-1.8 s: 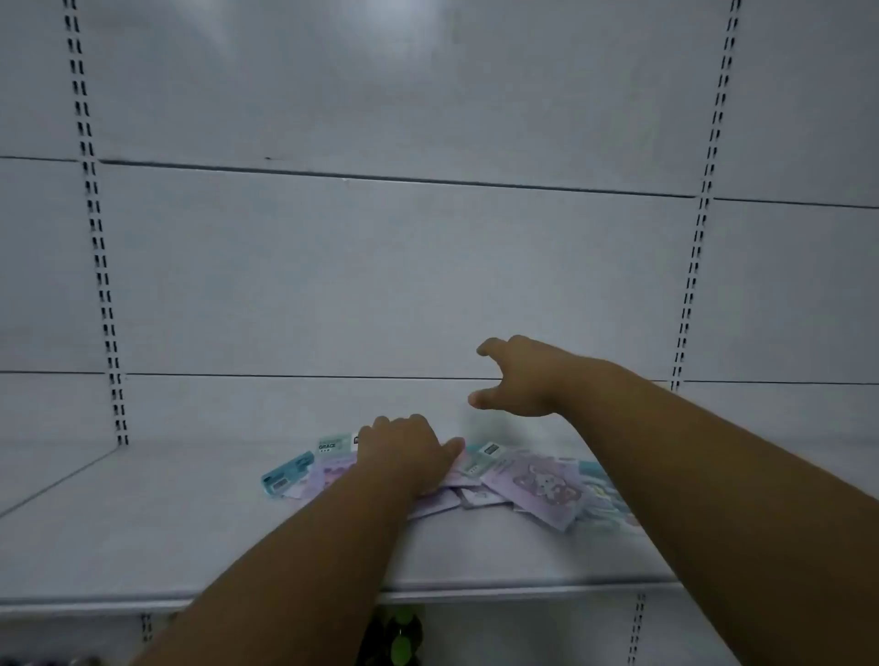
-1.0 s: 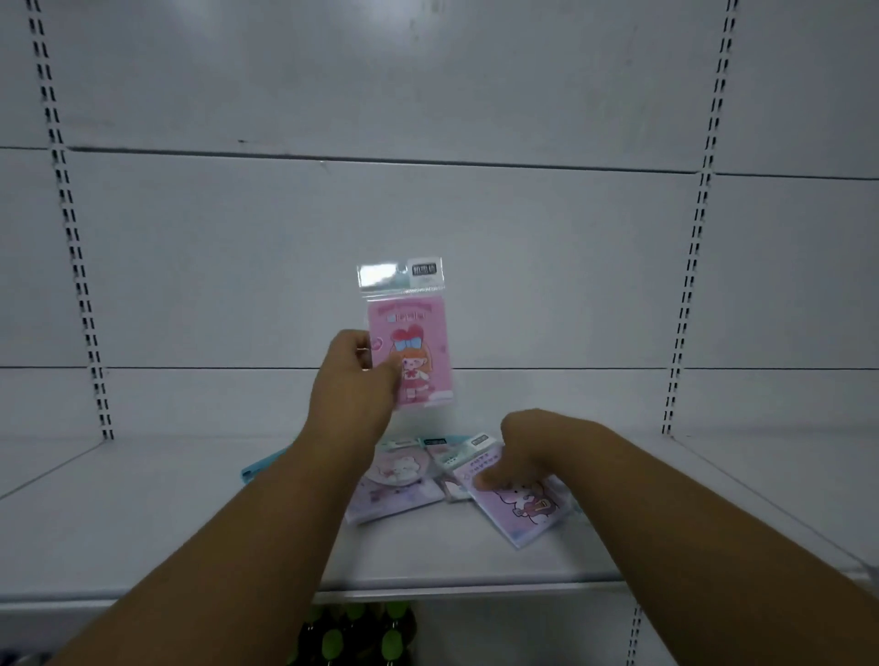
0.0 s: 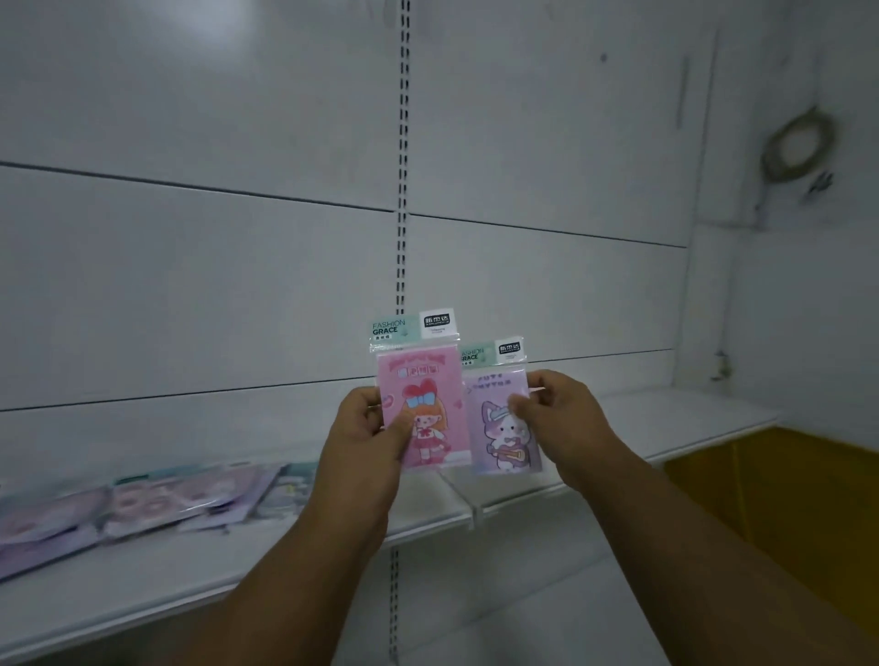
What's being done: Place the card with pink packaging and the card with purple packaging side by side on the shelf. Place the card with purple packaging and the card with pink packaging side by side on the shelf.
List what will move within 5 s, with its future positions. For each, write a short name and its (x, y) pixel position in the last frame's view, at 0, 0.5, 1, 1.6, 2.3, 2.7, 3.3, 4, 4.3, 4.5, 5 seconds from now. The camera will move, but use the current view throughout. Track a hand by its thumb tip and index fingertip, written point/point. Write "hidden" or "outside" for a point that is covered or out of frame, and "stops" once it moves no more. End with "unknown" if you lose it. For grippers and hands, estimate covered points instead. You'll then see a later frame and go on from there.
pink card with cartoon girl: (420, 395) (507, 407) (504, 450) (512, 467) hidden hidden hidden hidden hidden hidden hidden
purple card with white cat: (500, 412) (587, 388) (529, 388) (497, 435) (483, 446) (483, 446) (483, 446) (483, 446) (483, 446) (483, 446) hidden
purple card with cat-eared girl: outside outside outside outside outside outside outside outside outside outside (310, 412)
pink heart-shaped bear card: (23, 518) (23, 518) (23, 518) (23, 518) (23, 518) (23, 518) (23, 518) outside outside (28, 477) (399, 382)
left hand: (409, 410)/(405, 401) (493, 412)/(497, 410) (496, 454)/(483, 458) (479, 414)/(472, 420) (423, 429)/(401, 422) (218, 496)/(191, 491) outside outside outside outside (291, 431)/(286, 420)
right hand: (513, 397)/(508, 393) (593, 379)/(590, 373) (534, 380)/(527, 376) (508, 429)/(518, 428) (424, 389)/(425, 358) (228, 422)/(238, 378) outside/(49, 424) outside/(63, 501) outside/(54, 465) (44, 467)/(70, 432) (408, 381)/(420, 365)

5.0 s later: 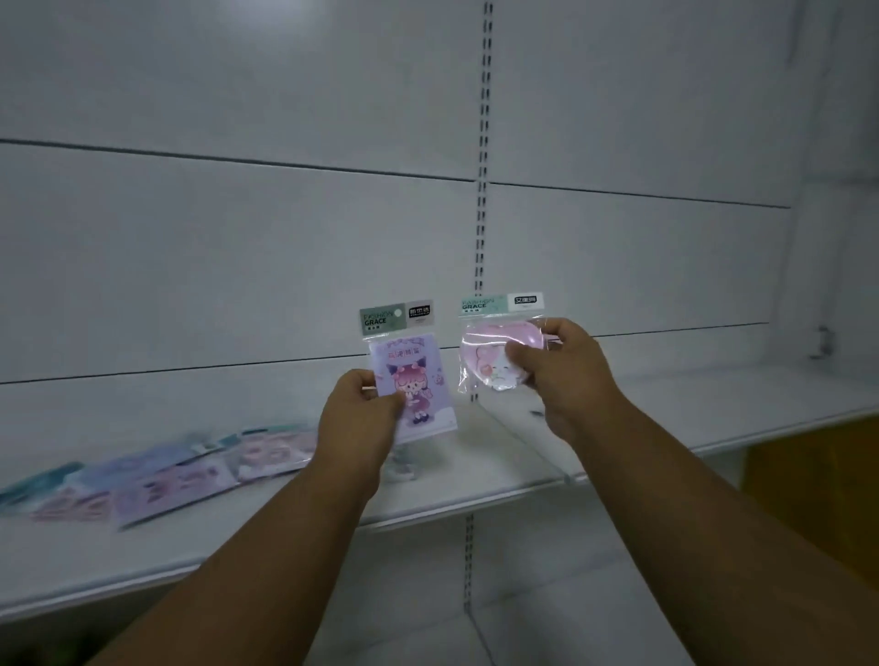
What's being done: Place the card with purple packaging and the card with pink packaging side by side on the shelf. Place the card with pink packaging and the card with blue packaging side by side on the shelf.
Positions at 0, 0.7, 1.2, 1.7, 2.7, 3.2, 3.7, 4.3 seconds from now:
purple card with cat-eared girl: (409, 378) (518, 404) (574, 418) stops
pink heart-shaped bear card: (500, 350) (681, 355) (658, 363) (682, 400) hidden hidden hidden hidden
pink heart-shaped bear card: (275, 452) (275, 452) (275, 452) (275, 452) (275, 452) (275, 452) (327, 441) outside
right hand: (508, 350)/(519, 333) (683, 359)/(675, 348) (662, 365)/(655, 359) (679, 400)/(690, 393) (395, 369)/(394, 333) (314, 374)/(323, 351) (310, 373)/(324, 356) (142, 448)/(164, 427)

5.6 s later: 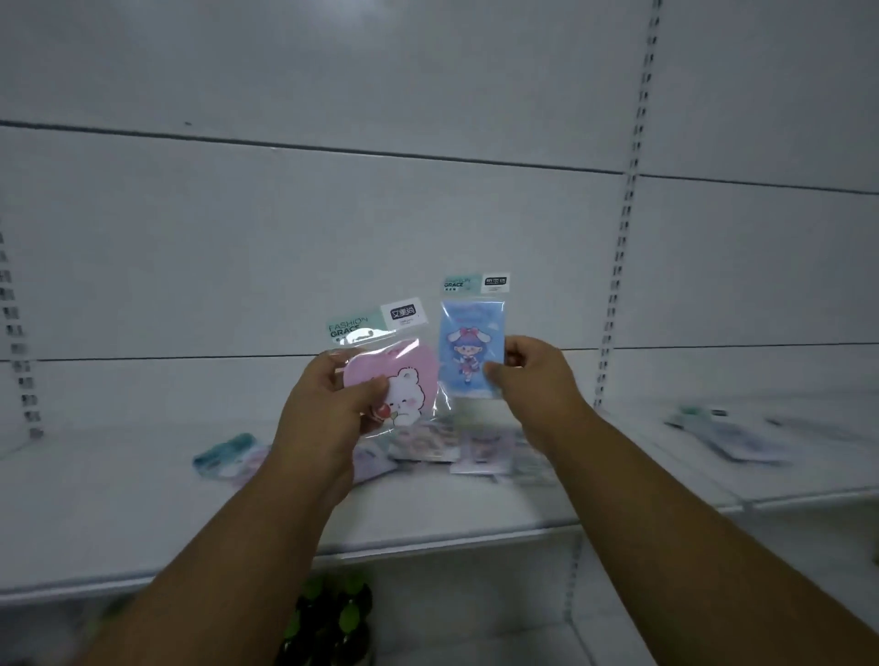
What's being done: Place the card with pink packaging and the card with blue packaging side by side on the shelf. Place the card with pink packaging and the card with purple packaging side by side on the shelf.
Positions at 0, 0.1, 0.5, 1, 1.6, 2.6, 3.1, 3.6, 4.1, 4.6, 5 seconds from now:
pink heart-shaped bear card: (391, 382) (487, 385) (760, 413) (763, 404) (839, 419) hidden hidden hidden (826, 430) stops
blue card with cartoon girl: (472, 343) (555, 354) (769, 396) (744, 440) (744, 440) (744, 440) (744, 440) (744, 440) (744, 440) (744, 440) hidden
pink unicorn card with teal header: (426, 442) (426, 442) (426, 442) (426, 442) (426, 442) (426, 442) (426, 442) (440, 435) (393, 362) (389, 361) (687, 368)
purple card with cartoon girl: (483, 452) (483, 452) (483, 452) (483, 452) (483, 452) (483, 452) (483, 452) (483, 452) (482, 461) (483, 423) (748, 405)
left hand: (384, 386)/(375, 356) (479, 390)/(471, 360) (750, 419)/(741, 392) (754, 399)/(730, 390) (829, 417)/(815, 418) (624, 437)/(598, 427) (429, 447)/(400, 440) (432, 438)/(399, 431) (375, 376)/(368, 364) (372, 392)/(369, 375) (656, 401)/(653, 385)
right hand: (489, 371)/(480, 359) (579, 382)/(571, 372) (804, 411)/(816, 412) (777, 400)/(811, 422) (844, 403)/(862, 402) (686, 386)/(661, 341) (467, 391)/(456, 348) (442, 368)/(445, 344) (448, 432)/(487, 418) (492, 420)/(511, 384) (763, 404)/(760, 384)

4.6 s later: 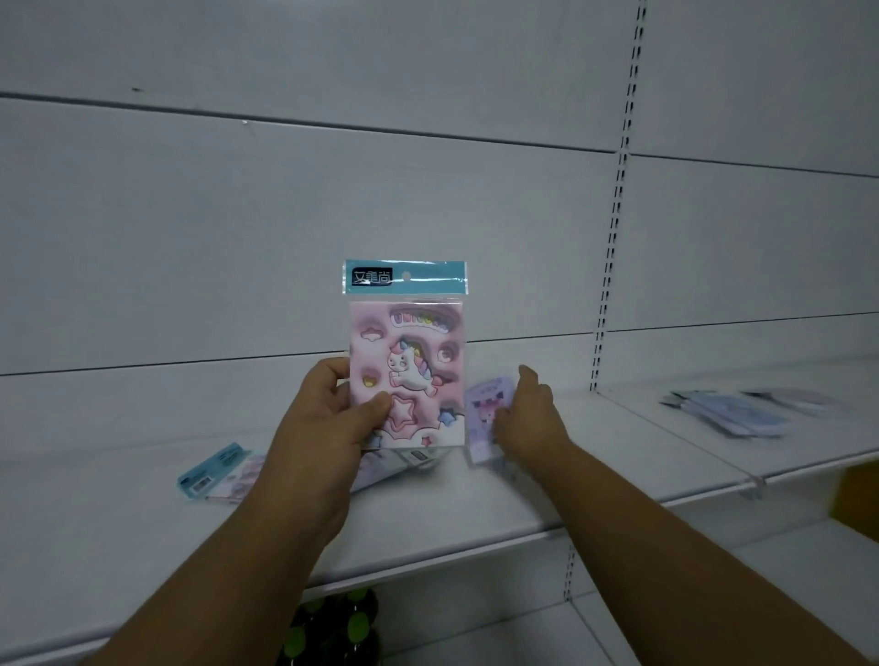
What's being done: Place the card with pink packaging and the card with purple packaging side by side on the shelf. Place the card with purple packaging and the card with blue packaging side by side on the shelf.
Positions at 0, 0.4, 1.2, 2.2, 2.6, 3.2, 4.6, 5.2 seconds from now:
pink unicorn card with teal header: (407, 360) (693, 350) (733, 335) (851, 386) stops
purple card with cartoon girl: (490, 416) (752, 383) (735, 412) (717, 411) stops
purple card with pink character: (380, 468) (380, 468) (380, 468) (380, 468) (380, 468) (380, 468) (306, 407) (388, 392)
blue unicorn card with teal header: (419, 442) (419, 442) (419, 442) (419, 442) (419, 442) (419, 442) (386, 438) (470, 348)
left hand: (387, 394)/(382, 376) (680, 386)/(676, 369) (731, 355)/(724, 344) (873, 391)/(829, 376) (861, 371)/(841, 364) (717, 466)/(685, 451) (290, 385)/(294, 384) (374, 378)/(369, 371)
right hand: (501, 412)/(517, 374) (773, 381)/(770, 362) (748, 403)/(781, 401) (843, 363)/(861, 363) (845, 338)/(838, 326) (776, 377)/(743, 341) (392, 449)/(421, 435) (496, 357)/(497, 356)

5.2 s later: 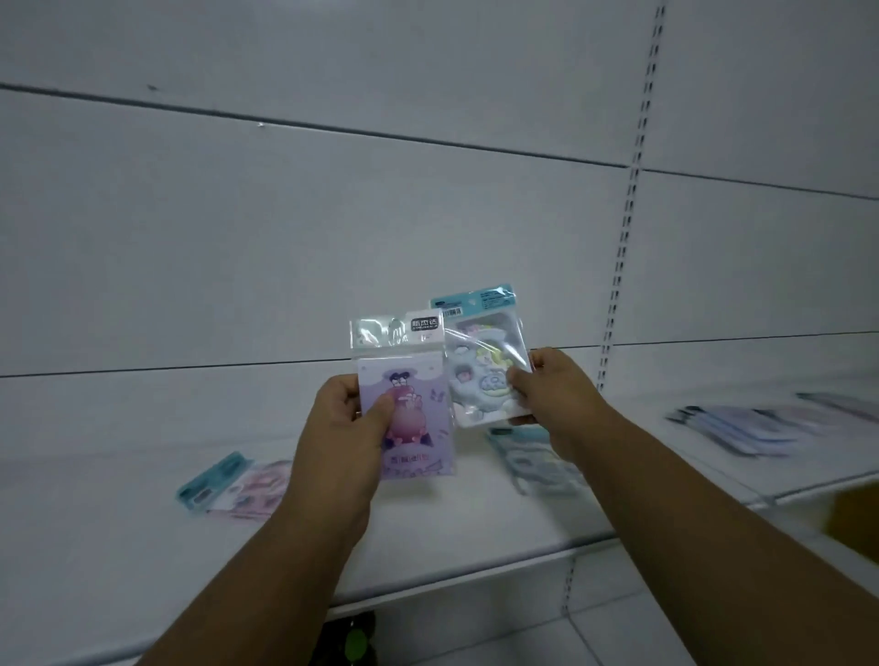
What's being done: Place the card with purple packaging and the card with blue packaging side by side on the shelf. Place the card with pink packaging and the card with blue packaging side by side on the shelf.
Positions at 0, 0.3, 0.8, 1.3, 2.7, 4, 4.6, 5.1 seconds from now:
purple card with pink character: (405, 405) (635, 384) (782, 396) (753, 428) stops
blue unicorn card with teal header: (483, 360) (729, 349) outside (816, 336) (844, 405) stops
pink unicorn card with teal header: (244, 488) (244, 488) hidden hidden hidden (339, 464) (378, 452) (413, 410)
left hand: (389, 390)/(385, 382) (608, 371)/(607, 365) (754, 385)/(762, 389) (733, 370)/(719, 377) (826, 367)/(804, 358) (348, 451)/(292, 475) (332, 458)/(320, 446) (405, 432)/(376, 408)
right hand: (510, 369)/(511, 369) (760, 361)/(759, 365) outside (854, 350)/(844, 348) (848, 339)/(840, 318) (419, 385)/(418, 361) (440, 410)/(449, 390) (509, 427)/(518, 410)

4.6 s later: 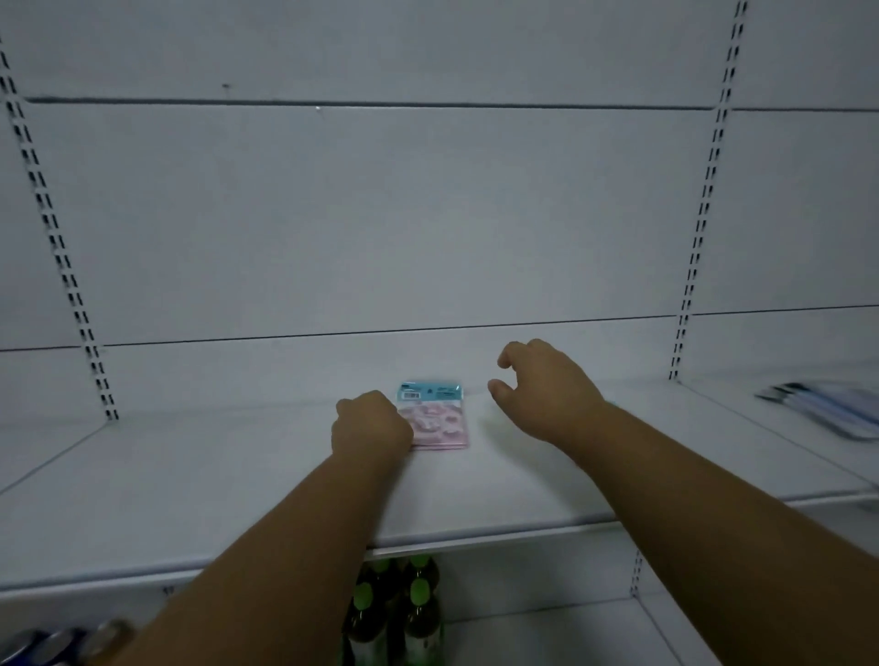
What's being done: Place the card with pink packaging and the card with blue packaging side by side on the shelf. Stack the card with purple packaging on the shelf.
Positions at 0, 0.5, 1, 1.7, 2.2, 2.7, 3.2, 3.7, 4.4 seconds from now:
pink unicorn card with teal header: (433, 417) (465, 378) (477, 369) (783, 355) outside outside outside outside outside
blue unicorn card with teal header: (571, 439) (571, 439) (573, 429) (868, 343) outside outside outside hidden hidden
left hand: (391, 421)/(380, 411) (458, 400)/(430, 376) (453, 393)/(459, 378) (750, 384)/(751, 363) outside outside outside outside (872, 387)/(827, 378)
right hand: (490, 378)/(501, 359) (564, 398)/(575, 382) (560, 439)/(585, 429) outside outside outside outside outside outside

